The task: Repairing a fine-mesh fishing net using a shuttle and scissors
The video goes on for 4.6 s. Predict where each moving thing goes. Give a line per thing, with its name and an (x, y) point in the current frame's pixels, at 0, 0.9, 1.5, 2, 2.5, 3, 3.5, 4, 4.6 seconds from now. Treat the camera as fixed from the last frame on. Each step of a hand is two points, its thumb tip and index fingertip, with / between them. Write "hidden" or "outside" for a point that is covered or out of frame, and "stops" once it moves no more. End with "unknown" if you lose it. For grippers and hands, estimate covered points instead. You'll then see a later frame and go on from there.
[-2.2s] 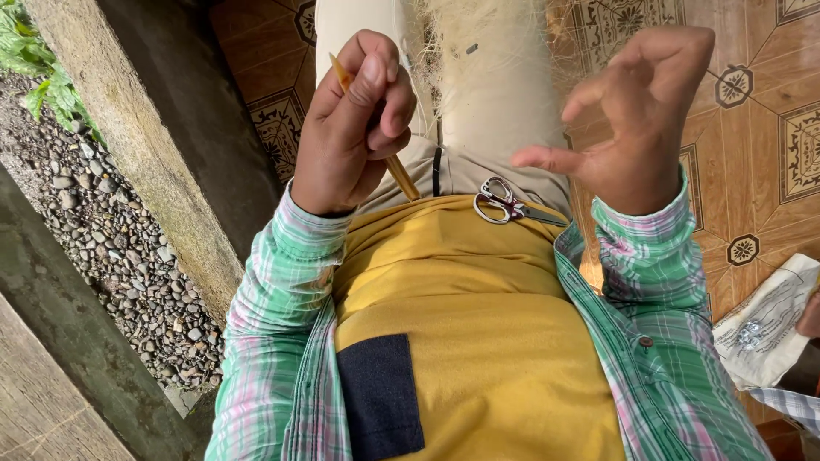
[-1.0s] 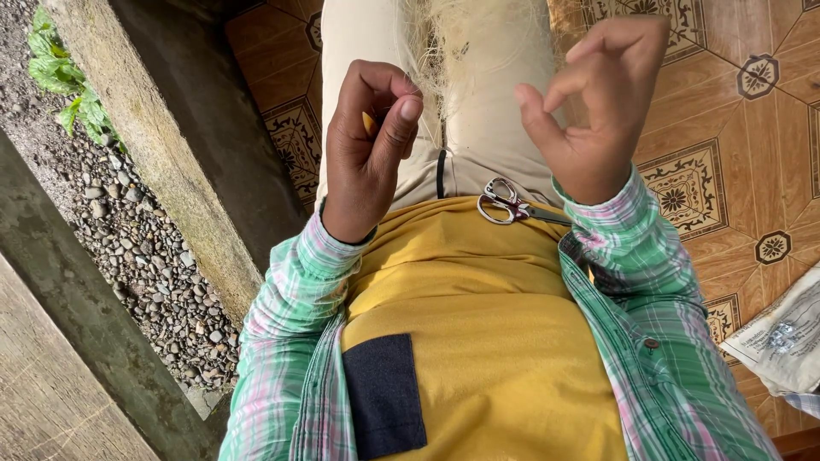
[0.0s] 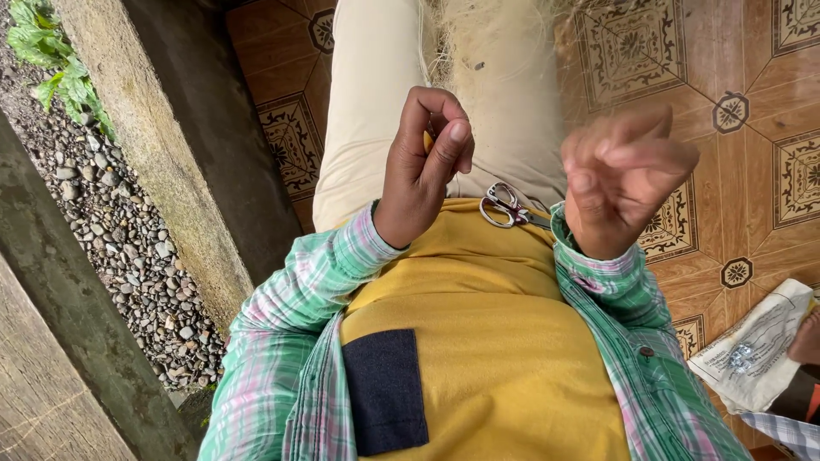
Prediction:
yellow netting shuttle: (429, 143) (380, 127) (360, 124) (361, 135) (357, 127) (378, 151) (401, 166) (408, 165) (416, 173)
fine-mesh translucent fishing net: (500, 51) (499, 57) (494, 64) (490, 60) (479, 63) (467, 61) (486, 53) (491, 62) (488, 61)
left hand: (461, 125)/(459, 130) (403, 100)/(402, 109) (387, 95)/(384, 106) (385, 107)/(382, 117) (383, 100)/(379, 110) (406, 125)/(402, 130) (430, 142)/(425, 147) (439, 144)/(434, 148) (445, 151)/(441, 155)
right hand: (574, 164)/(622, 161) (548, 98)/(528, 76) (555, 112)/(513, 77) (548, 119)/(514, 127) (534, 114)/(505, 106) (530, 102)/(488, 120) (496, 103)/(482, 80) (493, 142)/(467, 139) (478, 146)/(467, 140)

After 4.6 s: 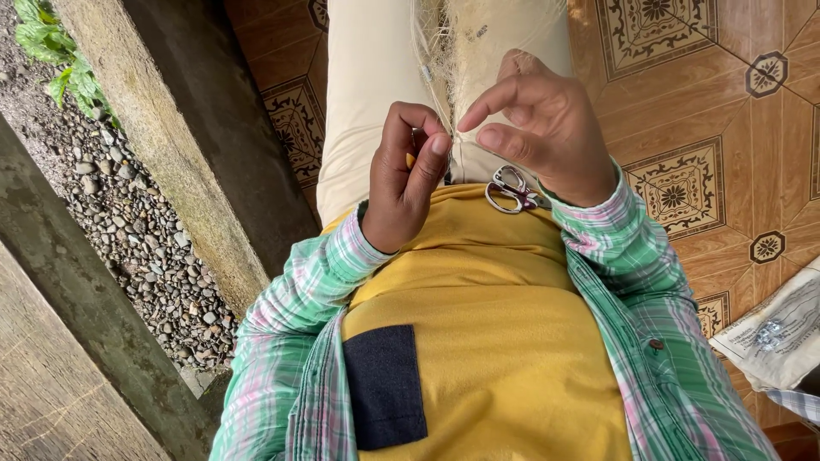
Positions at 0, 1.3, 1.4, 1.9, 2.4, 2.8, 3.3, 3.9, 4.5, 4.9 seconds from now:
yellow netting shuttle: (411, 161) (406, 162) (405, 160) (386, 164) (434, 169) (432, 208) hidden hidden (427, 184) (426, 176)
steel scissors with purple and white handles: (529, 199) (529, 199) (529, 199) (529, 199) (531, 185) (500, 214) (509, 181) (508, 173) (513, 155) (511, 148)
fine-mesh translucent fishing net: (484, 36) (478, 40) (477, 41) (485, 48) (494, 30) (502, 25) (503, 10) stops
left hand: (441, 136)/(438, 141) (436, 138)/(434, 140) (435, 136)/(433, 138) (445, 136)/(402, 92) (503, 185)/(509, 191) (492, 238)/(491, 219) (511, 209)/(507, 204) (513, 200)/(509, 190) (513, 183)/(504, 152) (505, 168)/(494, 145)
right hand: (476, 130)/(466, 123) (482, 134)/(491, 126) (486, 134)/(494, 126) (511, 125)/(522, 118) (556, 102)/(561, 97) (578, 89)/(577, 82) (568, 91)/(578, 86) (572, 82)/(581, 79) (563, 86)/(575, 85) (560, 98)/(563, 96)

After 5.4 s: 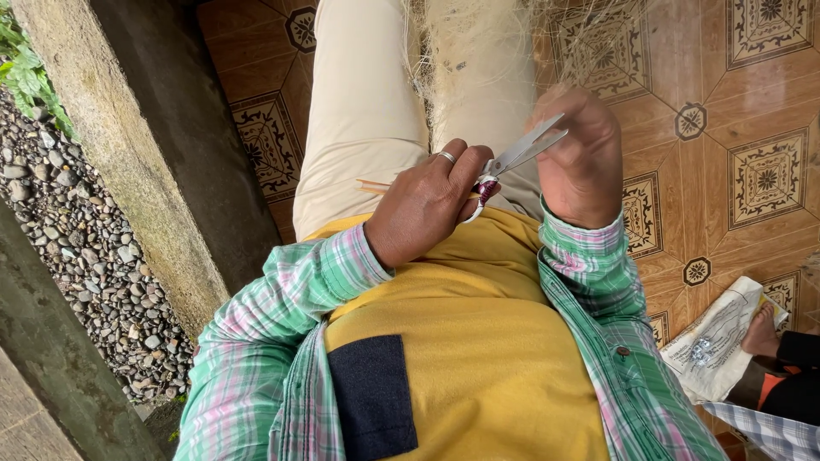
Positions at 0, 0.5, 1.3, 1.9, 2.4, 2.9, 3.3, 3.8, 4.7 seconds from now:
yellow netting shuttle: (413, 191) (414, 192) (415, 170) (388, 171) (404, 171) (421, 184) (395, 175) (397, 170) (343, 153)
steel scissors with purple and white handles: (496, 168) (496, 169) (503, 212) (471, 225) (470, 230) (498, 219) (479, 242) (458, 228) (420, 203)
fine-mesh translucent fishing net: (496, 41) (498, 42) (488, 60) (494, 69) (490, 64) (495, 67) (497, 56) (494, 53) (500, 64)
left hand: (486, 187)/(481, 165) (491, 188)/(481, 169) (485, 207)/(498, 193) (460, 221)/(463, 207) (478, 218)/(475, 205) (487, 190)/(496, 190) (473, 259)/(490, 214) (472, 225)/(482, 202) (422, 212)/(417, 179)
right hand: (542, 136)/(544, 127) (541, 139)/(542, 136) (591, 62)/(554, 61) (582, 64)/(580, 84) (579, 67)/(546, 60) (575, 68)/(544, 63) (581, 63)/(548, 60) (582, 62)/(551, 59) (594, 64)/(561, 59)

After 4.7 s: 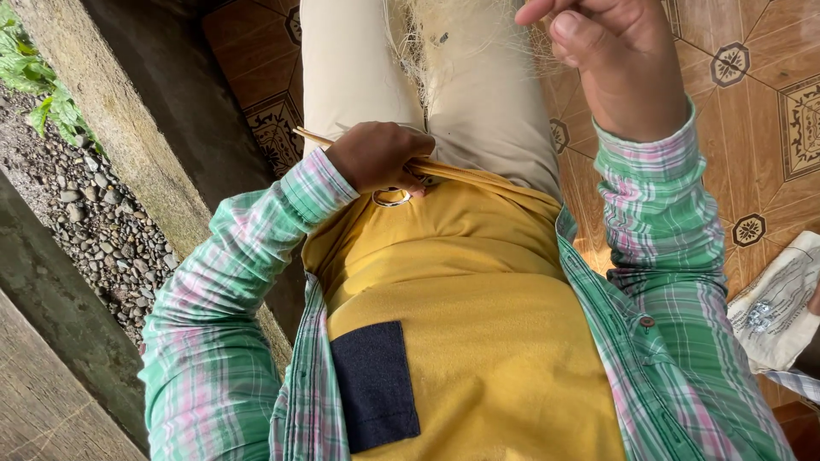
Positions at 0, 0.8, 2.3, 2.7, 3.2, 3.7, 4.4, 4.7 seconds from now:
yellow netting shuttle: (336, 145) (335, 149) (283, 83) (260, 103) (240, 92) (252, 94) (276, 101) (286, 96)
steel scissors with purple and white handles: (413, 187) (420, 178) (415, 170) stops
fine-mesh translucent fishing net: (464, 32) (465, 31) (449, 18) (417, 20) (402, 24) (410, 20) (421, 27) (422, 29)
left hand: (420, 195)/(412, 163) (426, 174)/(416, 160) (333, 47)/(324, 47) (250, 43)/(260, 59) (224, 26)/(238, 40) (272, 54)/(271, 61) (332, 81)/(324, 91) (339, 79)/(333, 93)
right hand: (562, 17)/(529, 17) (566, 6)/(571, 6) (530, 66)/(527, 1) (520, 37)/outside (472, 45)/(479, 21) (426, 82)/(425, 50) (440, 83)/(444, 87) (450, 84)/(451, 84)

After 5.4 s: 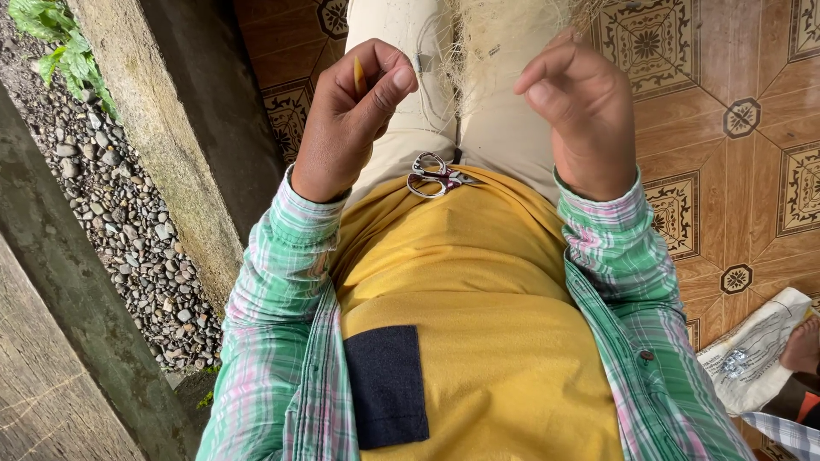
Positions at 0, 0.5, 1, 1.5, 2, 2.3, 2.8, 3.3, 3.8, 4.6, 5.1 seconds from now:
yellow netting shuttle: (360, 82) (381, 113) (391, 96) (403, 96) (414, 106) (368, 106) (360, 168) (349, 181) (394, 192) (403, 197) (410, 196)
steel scissors with purple and white handles: (448, 178) (448, 178) (448, 178) (448, 178) (448, 178) (448, 178) (446, 178) (441, 195) (509, 196) (516, 205) (526, 203)
fine-mesh translucent fishing net: (497, 36) (494, 45) (489, 47) (494, 46) (497, 48) (498, 51) (498, 61) (529, 46) (536, 41) (553, 47) (552, 49)
left hand: (409, 73)/(406, 89) (412, 66)/(424, 67) (462, 111)/(453, 109) (471, 104)/(459, 110) (486, 116)/(472, 119) (432, 95)/(391, 64) (436, 179)/(449, 154) (414, 207)/(419, 179) (498, 222)/(489, 188) (502, 232)/(485, 203) (514, 226)/(494, 200)
right hand: (533, 83)/(523, 89) (508, 90)/(500, 100) (491, 92)/(489, 95) (503, 107)/(480, 108) (477, 112)/(494, 115) (496, 111)/(504, 114) (543, 97)/(548, 100) (584, 120)/(583, 117) (587, 139)/(586, 138) (586, 159)/(595, 161) (577, 168)/(583, 169)

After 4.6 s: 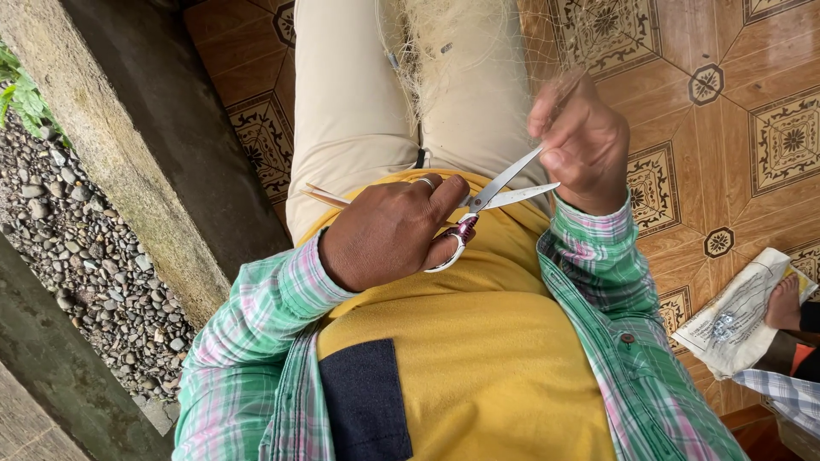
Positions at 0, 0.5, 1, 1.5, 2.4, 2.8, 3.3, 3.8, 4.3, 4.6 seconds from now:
yellow netting shuttle: (365, 207) (372, 206) (373, 201) (367, 200) (354, 198) (340, 203) (343, 193) (357, 174) (355, 166) (352, 167)
steel scissors with purple and white handles: (478, 204) (486, 200) (488, 194) (480, 191) (467, 192) (453, 202) (466, 202) (483, 195) (478, 192) (476, 191)
left hand: (469, 231)/(449, 204) (479, 225)/(457, 200) (476, 218)/(461, 193) (467, 218)/(450, 194) (447, 212)/(437, 196) (423, 230)/(427, 202) (441, 225)/(437, 200) (453, 215)/(451, 191) (446, 208)/(446, 189) (441, 208)/(443, 190)
right hand: (541, 150)/(550, 150) (532, 160)/(540, 160) (529, 160)/(540, 167) (526, 167)/(535, 169) (525, 174)/(535, 169) (527, 185)/(537, 172) (533, 188)/(541, 175) (536, 202)/(540, 177) stops

